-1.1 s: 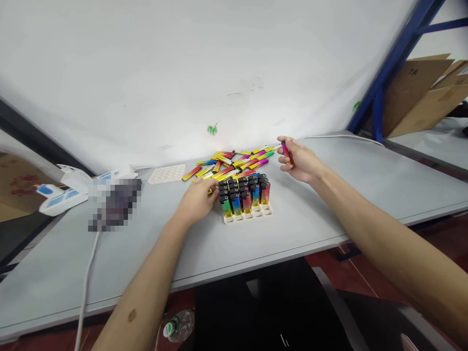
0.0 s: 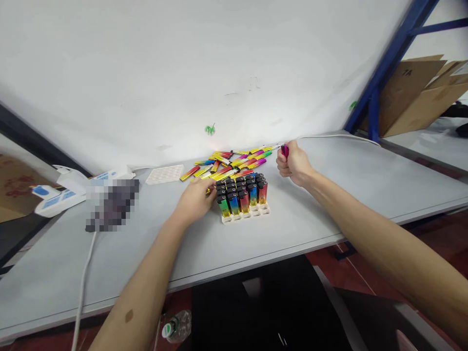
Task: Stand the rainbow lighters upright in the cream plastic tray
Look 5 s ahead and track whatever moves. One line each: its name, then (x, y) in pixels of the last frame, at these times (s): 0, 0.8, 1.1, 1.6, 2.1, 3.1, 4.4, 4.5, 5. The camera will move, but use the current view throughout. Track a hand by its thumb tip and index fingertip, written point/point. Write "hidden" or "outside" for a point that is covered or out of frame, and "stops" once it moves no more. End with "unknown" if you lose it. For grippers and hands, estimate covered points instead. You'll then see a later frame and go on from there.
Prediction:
pink and gold lighter: (285, 154) (282, 156) (271, 163) (263, 198) (256, 200) stops
magenta and gold lighter: (254, 165) (254, 165) (254, 165) (254, 165) (254, 165) (256, 165) (287, 153) stops
right hand: (283, 139)/(288, 156) (280, 139)/(281, 158) (270, 151)/(271, 161) (263, 198)/(269, 186) (254, 207)/(258, 194) (264, 162)/(266, 163) (283, 141)/(288, 155) (284, 141)/(289, 154) (285, 136)/(288, 154)

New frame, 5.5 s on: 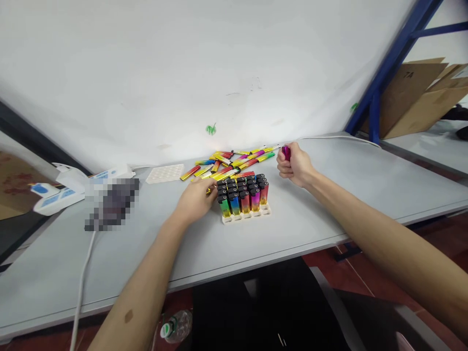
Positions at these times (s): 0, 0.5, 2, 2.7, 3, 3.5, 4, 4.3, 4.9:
magenta and gold lighter: (287, 155) (274, 163) (266, 198) stops
silver and gold lighter: (209, 190) (209, 190) (210, 188) (209, 188) (210, 184) (212, 176) (222, 166) (259, 151) (267, 151)
left hand: (214, 191)/(216, 195) (213, 193)/(217, 194) (213, 190)/(218, 189) (212, 183)/(213, 189) (215, 197)/(218, 196) (218, 177)/(218, 171) (219, 171)/(219, 166) (213, 175)/(215, 173) (216, 187)/(220, 188)
right hand: (283, 143)/(287, 156) (272, 154)/(275, 161) (271, 200)/(274, 194) (271, 179)/(272, 180) (265, 177)/(266, 179) (254, 164)/(250, 164) (234, 167)/(229, 162) (262, 129)/(258, 139) (274, 136)/(271, 144)

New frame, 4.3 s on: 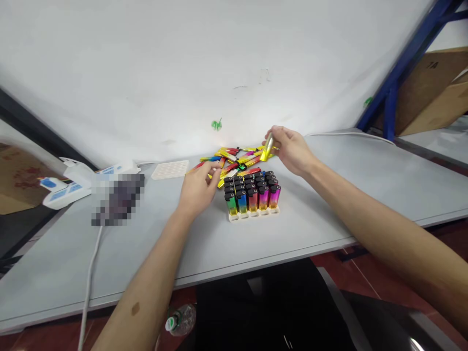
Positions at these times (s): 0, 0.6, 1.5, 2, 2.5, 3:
silver and gold lighter: (267, 147) (275, 147) (288, 146) (292, 147) (292, 148) (279, 153)
left hand: (220, 171)/(221, 170) (222, 184)/(226, 185) stops
right hand: (272, 124)/(266, 135) (283, 131)/(279, 140) (290, 127)/(286, 152) (290, 135)/(293, 150) (290, 134)/(292, 151) (273, 147)/(270, 150)

